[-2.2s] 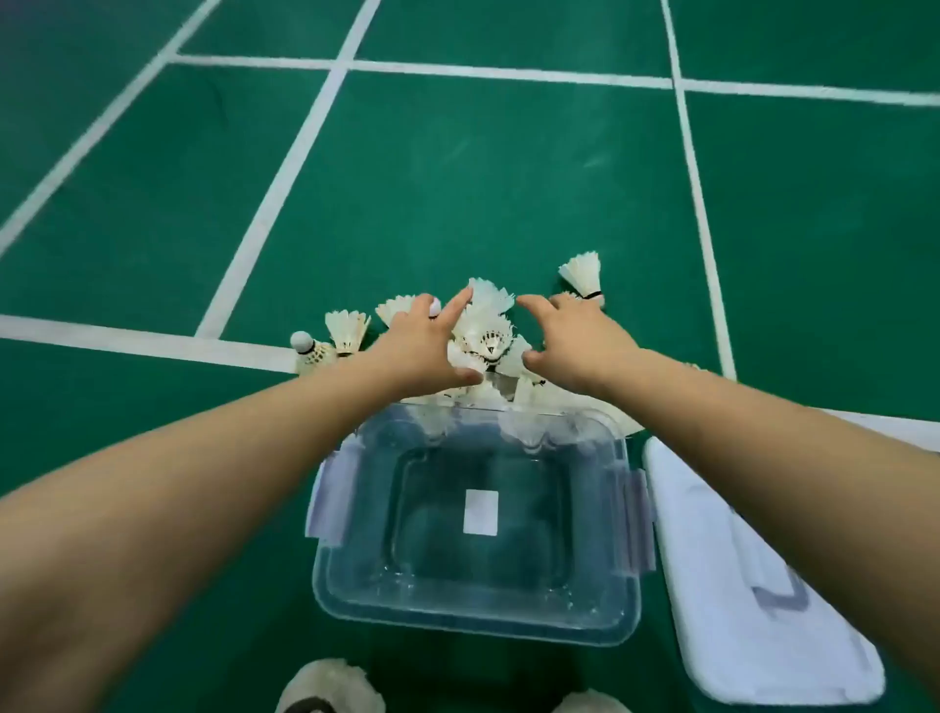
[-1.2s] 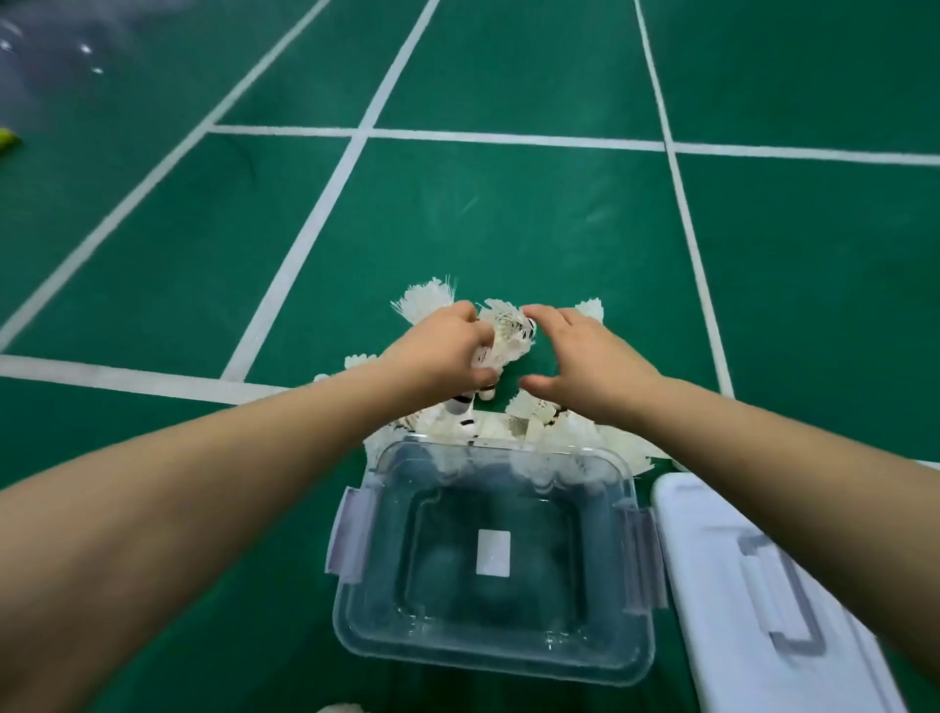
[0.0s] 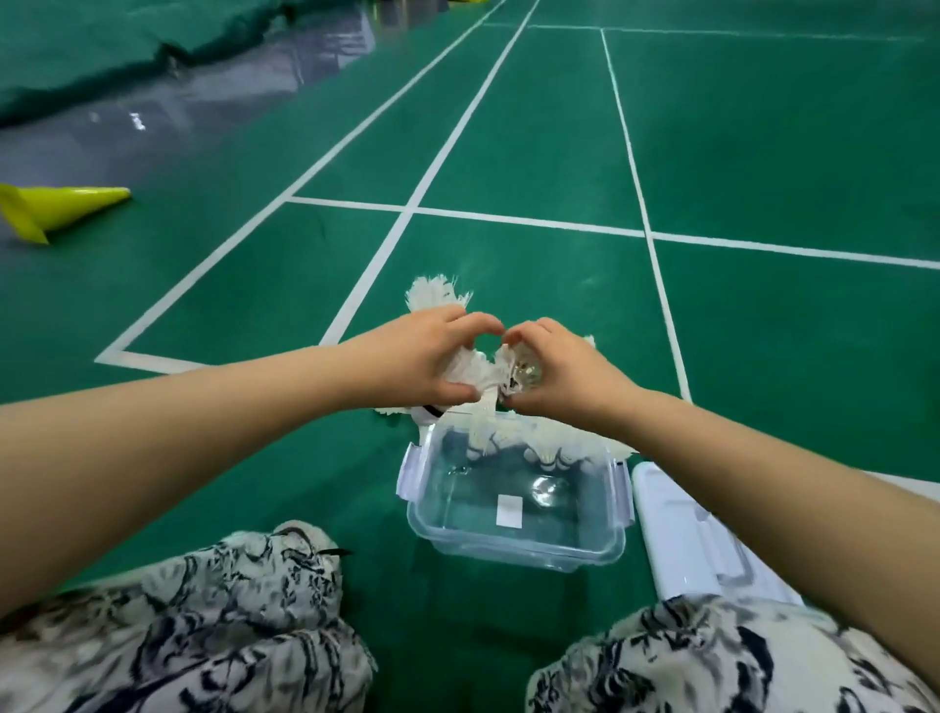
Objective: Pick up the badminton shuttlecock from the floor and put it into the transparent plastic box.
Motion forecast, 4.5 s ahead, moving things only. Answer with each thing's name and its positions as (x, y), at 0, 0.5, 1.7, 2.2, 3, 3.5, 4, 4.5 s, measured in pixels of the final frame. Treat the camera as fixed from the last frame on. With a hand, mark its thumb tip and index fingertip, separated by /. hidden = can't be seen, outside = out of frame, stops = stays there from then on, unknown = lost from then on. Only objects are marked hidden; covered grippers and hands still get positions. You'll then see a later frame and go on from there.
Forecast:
white feather shuttlecock: (519, 370) (486, 406) (468, 479) (479, 477) stops
white feather shuttlecock: (470, 372) (425, 414) (444, 442) (476, 429) (498, 428) (499, 438) (533, 464) (509, 487)
white feather shuttlecock: (435, 298) (407, 363) (422, 391) (449, 379) (455, 380) (451, 397) stops
left hand: (484, 394)/(504, 327) (437, 432)/(453, 387) (455, 456)/(469, 417) (487, 447)/(503, 394) (501, 458)/(498, 381) (491, 463)/(484, 438) (491, 470)/(483, 440) (483, 463)/(478, 436)
right hand: (502, 399)/(499, 342) (475, 426)/(476, 390) (469, 495)/(470, 461) (483, 458)/(486, 386) (498, 431)/(505, 397) (497, 454)/(507, 413) (539, 476)/(540, 447) (508, 500)/(517, 475)

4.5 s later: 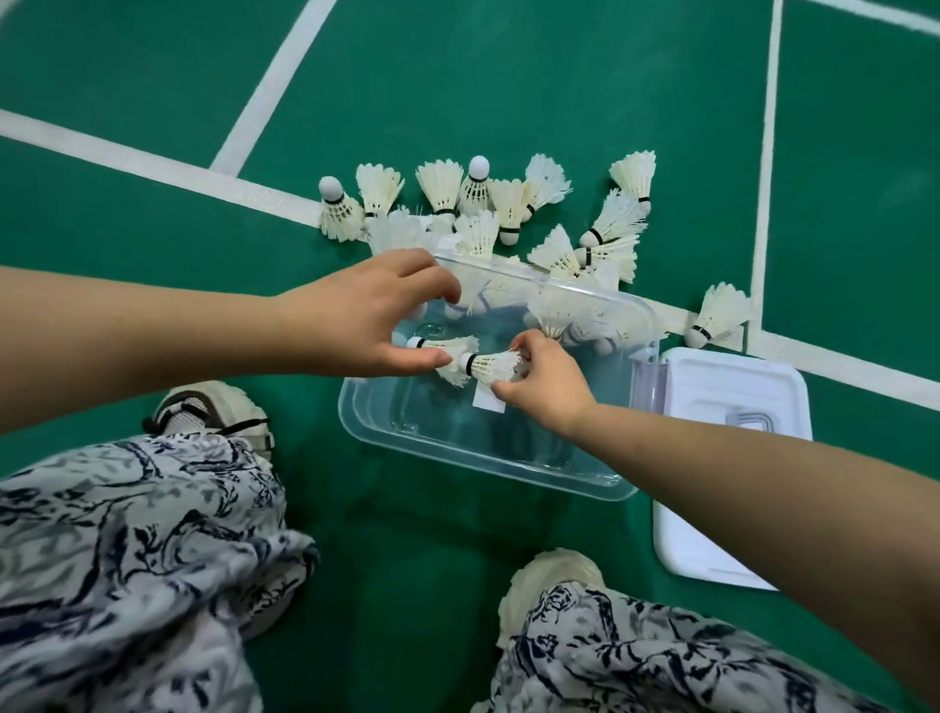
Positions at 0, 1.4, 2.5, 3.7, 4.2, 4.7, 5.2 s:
white feather shuttlecock: (495, 368) hidden (472, 356) stops
white feather shuttlecock: (397, 235) (477, 284) (522, 349) (504, 360) stops
white feather shuttlecock: (476, 235) (476, 235) (476, 235) (476, 235) (476, 235) (502, 242) (499, 251)
left hand: (454, 358)/(455, 304) (501, 428)/(524, 364) (484, 344)/(518, 305) (515, 276)/(523, 263) (513, 260)/(508, 174) (511, 271)/(510, 229) (489, 257)/(509, 234)
right hand: (492, 384)/(508, 350) (477, 278)/(465, 277) (504, 355)/(530, 321) (568, 240)/(556, 231) (574, 256)/(569, 250) (578, 256)/(573, 254) (576, 257)/(571, 246)

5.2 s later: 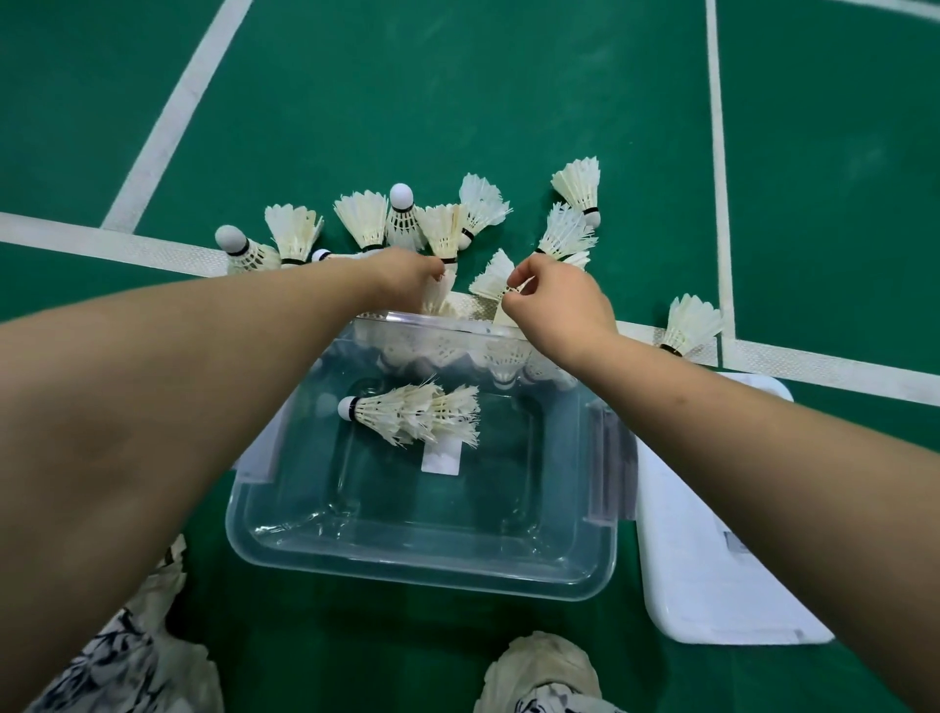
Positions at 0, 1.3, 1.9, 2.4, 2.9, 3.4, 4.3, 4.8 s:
white feather shuttlecock: (436, 287) (443, 208) (447, 324) (485, 411) (494, 407) (461, 423) (468, 473) (468, 473)
white feather shuttlecock: hidden (378, 331) (374, 416) (322, 431) (335, 437) (349, 446) (415, 423) (463, 398)
left hand: (419, 299)/(442, 268) (437, 279)/(416, 244) (407, 380)/(450, 295) (349, 390)/(369, 324) (356, 396)/(366, 359) (369, 404)/(383, 369) (436, 379)/(446, 339) (465, 342)/(468, 322)
right hand: (512, 293)/(507, 279) (383, 264)/(425, 106) (404, 345)/(423, 253) (472, 448)/(456, 375) (476, 429)/(498, 379) (453, 409)/(466, 430) (400, 467)/(424, 318) (433, 435)/(470, 265)

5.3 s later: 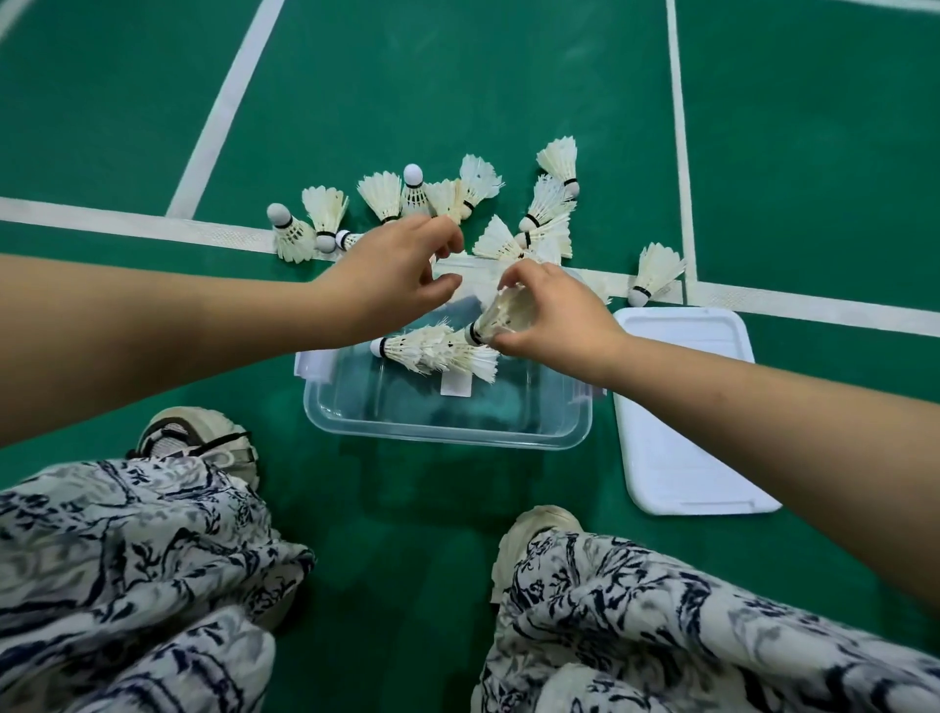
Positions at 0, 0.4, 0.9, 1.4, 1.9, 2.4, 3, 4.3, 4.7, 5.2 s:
white feather shuttlecock: (502, 313) (504, 338) (513, 348) (516, 328) (516, 348) (490, 335) (507, 365) hidden (510, 351) (510, 351)
white feather shuttlecock: hidden hidden hidden (399, 283) (411, 284) (413, 286) (424, 307) (437, 329) (414, 399) (401, 394)
left hand: (457, 277)/(454, 253) (440, 289)/(443, 256) (421, 299)/(422, 267) (423, 299)/(425, 267) (427, 299)/(431, 271) (425, 301)/(429, 274) (413, 316)/(436, 295) (424, 351)/(427, 294) (360, 345)/(373, 303) (333, 335)/(349, 294)
right hand: (487, 337)/(498, 285) (501, 361)/(514, 306) (528, 344)/(507, 313) (527, 341)/(522, 303) (529, 346)/(523, 322) (491, 349)/(503, 322) (502, 329)/(500, 305) (425, 352)/(450, 330) (402, 409)/(433, 389) (420, 397)/(417, 389)

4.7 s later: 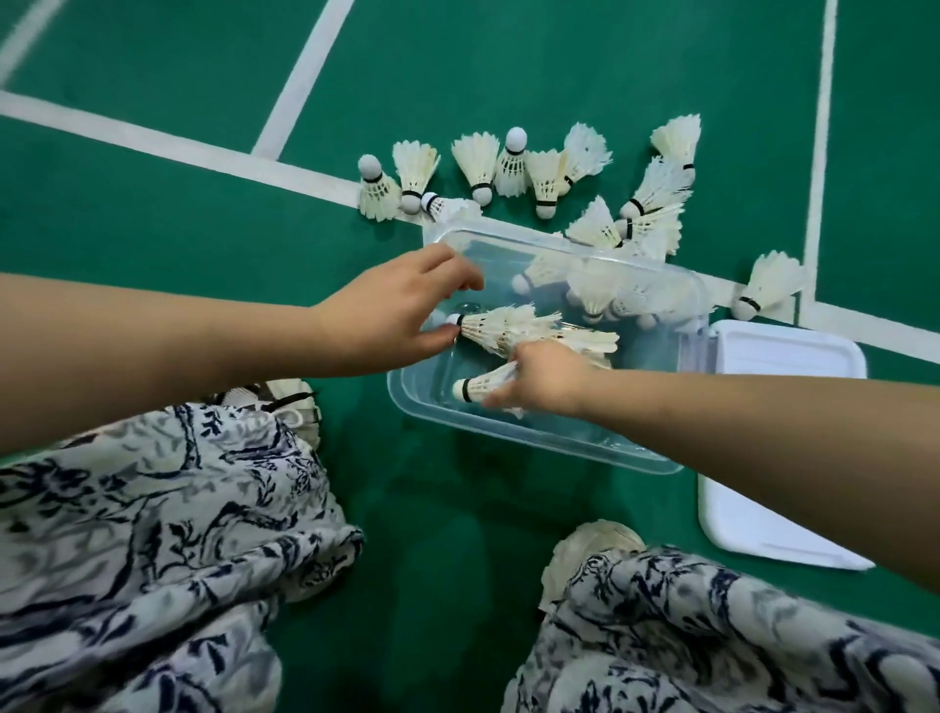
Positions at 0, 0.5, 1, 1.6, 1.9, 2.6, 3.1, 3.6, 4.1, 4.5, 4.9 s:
white feather shuttlecock: (489, 387) (475, 379) (462, 386) stops
white feather shuttlecock: hidden hidden hidden hidden hidden hidden (578, 249) (575, 185) (473, 307) (463, 331) (468, 332)
white feather shuttlecock: hidden hidden hidden hidden hidden hidden (630, 238) (636, 146) (544, 253) (526, 282) (537, 297)
white feather shuttlecock: (593, 226) (593, 226) (593, 226) (593, 226) (593, 226) (599, 225) (610, 183) (615, 64) (516, 179) (498, 220) (512, 226)
left hand: (457, 328)/(477, 285) (428, 312)/(450, 271) (503, 283)/(528, 235) (613, 259)/(645, 190) (595, 255)/(613, 237) (605, 253)/(602, 257) (620, 233)/(610, 227) (602, 139)/(606, 128) (489, 259)/(496, 248) (490, 296)/(504, 287) (492, 297)/(510, 282)
right hand: (479, 397)/(511, 380) (494, 385)/(494, 377) (576, 336)/(555, 337) (591, 338)/(572, 325) (581, 353)/(561, 340) (584, 361)/(563, 354) (581, 365)/(562, 359) (629, 297)/(601, 292) (514, 291)/(542, 186) (498, 332)/(515, 225) (503, 344)/(518, 254)

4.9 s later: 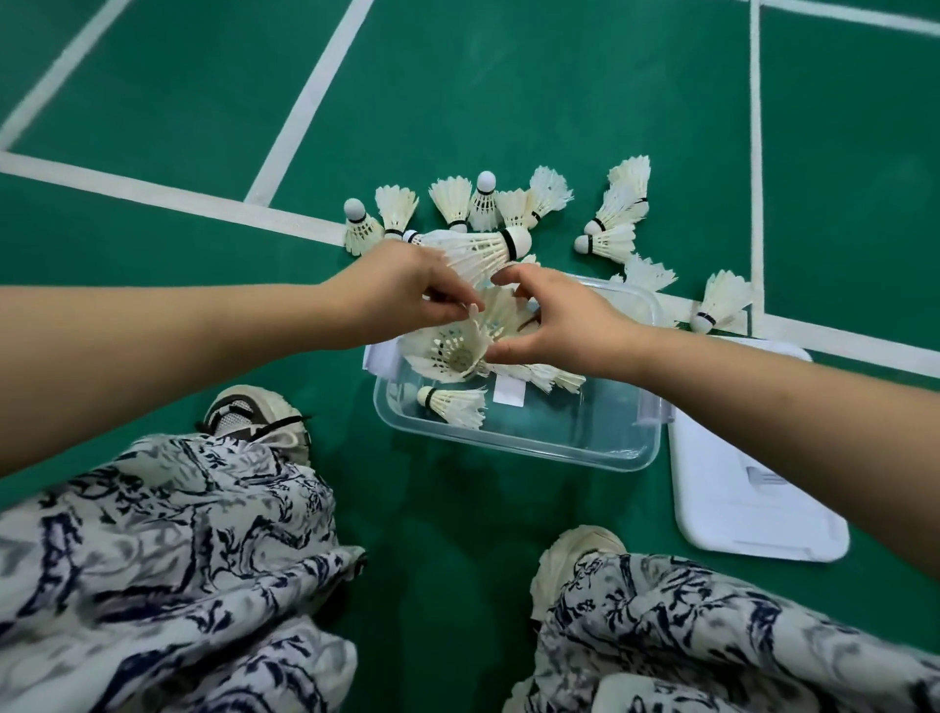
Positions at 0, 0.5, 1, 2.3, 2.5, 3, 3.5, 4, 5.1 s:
white feather shuttlecock: (445, 348) (457, 402) (457, 402) (457, 402) (457, 402) (457, 402) (457, 402) (447, 410) (554, 383)
white feather shuttlecock: (504, 312) (513, 336) (521, 383) (505, 406) (495, 405) (492, 408) hidden hidden (495, 408)
left hand: (464, 313)/(479, 300) (462, 316)/(469, 307) (458, 311)/(465, 303) (453, 315)/(461, 307) (456, 313)/(464, 306) (469, 318)/(476, 312) (472, 319)/(479, 313) (463, 318)/(468, 312) (464, 322)/(471, 314)
right hand: (475, 354)/(486, 276) (496, 357)/(520, 302) (512, 409)/(532, 351) (509, 431)/(524, 381) (492, 425)/(513, 381) (491, 437)/(503, 381) (464, 424)/(433, 348) (454, 420)/(414, 404) (562, 402)/(537, 367)

